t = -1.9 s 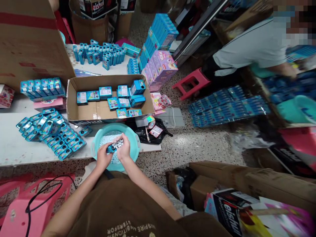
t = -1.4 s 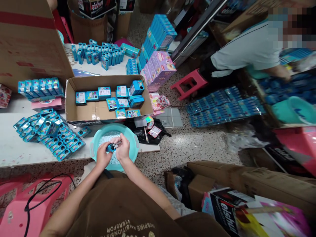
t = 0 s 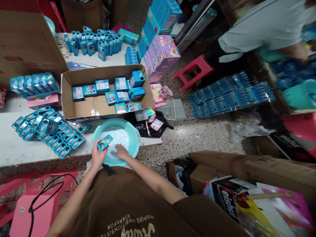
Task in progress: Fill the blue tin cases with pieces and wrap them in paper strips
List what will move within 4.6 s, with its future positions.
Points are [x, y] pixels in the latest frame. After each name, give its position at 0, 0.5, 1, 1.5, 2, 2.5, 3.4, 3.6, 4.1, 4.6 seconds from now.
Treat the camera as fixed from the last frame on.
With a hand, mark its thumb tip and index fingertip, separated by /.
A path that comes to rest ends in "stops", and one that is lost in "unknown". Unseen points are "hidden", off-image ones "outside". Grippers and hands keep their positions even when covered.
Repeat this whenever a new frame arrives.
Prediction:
blue tin case: [105, 142] [93, 149] [94, 147] [105, 146] [109, 149] [108, 149] [92, 150] [88, 153] [92, 151] [100, 147]
handful of white pieces: hidden hidden hidden [123, 138] [114, 144] hidden hidden hidden hidden hidden
left hand: [108, 146]/[103, 140] [98, 151]/[90, 146] [100, 150]/[91, 145] [105, 151]/[103, 143] [107, 153]/[110, 143] [107, 152]/[109, 142] [95, 153]/[90, 149] [91, 155]/[85, 149] [95, 155]/[90, 149] [100, 152]/[99, 144]
right hand: [112, 152]/[115, 149] [105, 157]/[105, 153] [119, 136]/[116, 134] [122, 131]/[122, 133] [113, 138]/[113, 141] [115, 135]/[111, 143] [108, 144]/[107, 141] [102, 153]/[102, 152] [102, 155]/[109, 159] [119, 137]/[117, 141]

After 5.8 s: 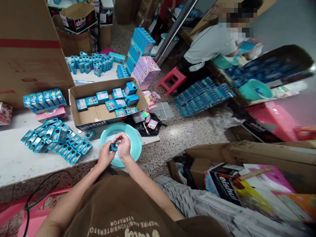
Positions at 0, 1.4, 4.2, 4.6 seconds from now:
open cardboard box of blue tins: [107, 103] [107, 103] [107, 103] [108, 97]
right hand: [123, 133]/[118, 139] [130, 142]/[125, 146] unknown

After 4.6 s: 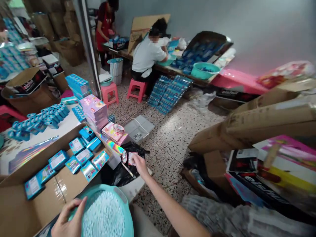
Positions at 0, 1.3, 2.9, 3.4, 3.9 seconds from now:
teal basin of white pieces: [101, 216] [101, 216] [101, 216] outside outside
open cardboard box of blue tins: [54, 178] [47, 188] [181, 129] [147, 128] [145, 130]
left hand: [84, 200]/[77, 202] outside/[49, 236] [156, 128]/[148, 127] [140, 201]/[130, 193] outside
right hand: [133, 154]/[131, 160] [110, 147]/[110, 150] unknown

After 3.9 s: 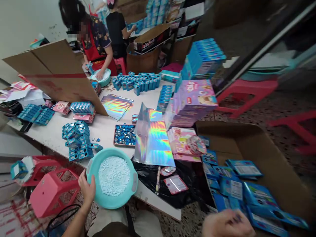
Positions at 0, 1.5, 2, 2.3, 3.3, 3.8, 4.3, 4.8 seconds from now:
teal basin of white pieces: [112, 178] [126, 178] stops
open cardboard box of blue tins: [249, 178] hidden hidden hidden hidden hidden hidden [65, 122]
pink tray of blue caps: [125, 135] [120, 134] [87, 131] [67, 129] [56, 135] [53, 137] [57, 138] [56, 136]
left hand: [92, 175]/[86, 169] [52, 188]/[53, 186] [49, 164]/[50, 162] [42, 156]/[44, 155] [46, 136]/[48, 135] [50, 134]/[53, 132] unknown
right hand: [183, 180]/[180, 175] [118, 140]/[119, 138] unknown

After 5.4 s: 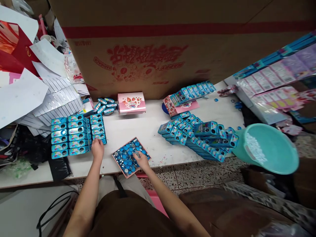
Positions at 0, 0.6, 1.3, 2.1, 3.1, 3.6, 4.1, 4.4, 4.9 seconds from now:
row of blue tin cases: [98, 129] [98, 129] [98, 129] [98, 129] [96, 129] [102, 131] [116, 128] stops
left hand: [100, 141]/[101, 141] [104, 141]/[102, 144] [104, 141]/[101, 145] [101, 145]/[99, 148] [107, 138]/[97, 143] [110, 142]/[98, 143] [119, 152]/[113, 147] [123, 151]/[121, 149] [117, 139]/[116, 135]
right hand: [134, 153]/[134, 153] [135, 153]/[135, 153] [135, 154]/[134, 154] [136, 153]/[135, 154] [141, 153]/[141, 155] [141, 152]/[140, 154] [128, 152]/[127, 153] [122, 153]/[121, 151] [131, 150]/[129, 148]

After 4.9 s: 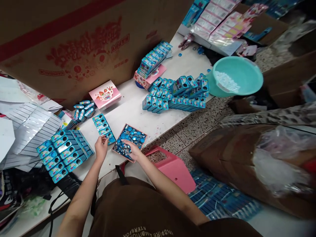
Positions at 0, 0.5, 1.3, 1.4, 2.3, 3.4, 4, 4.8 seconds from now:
left hand: [108, 138]/[106, 136] [113, 138]/[114, 136] [112, 138]/[114, 138] [114, 140]/[114, 138] [107, 130]/[106, 130] [116, 136]/[113, 135] [108, 129]/[108, 129] [105, 127]/[105, 128]
right hand: [124, 142]/[122, 141] [131, 143]/[130, 142] [131, 142]/[130, 141] [130, 141]/[129, 140] [128, 133]/[128, 134] [117, 129]/[118, 131] [114, 124]/[114, 129] [122, 124]/[122, 131]

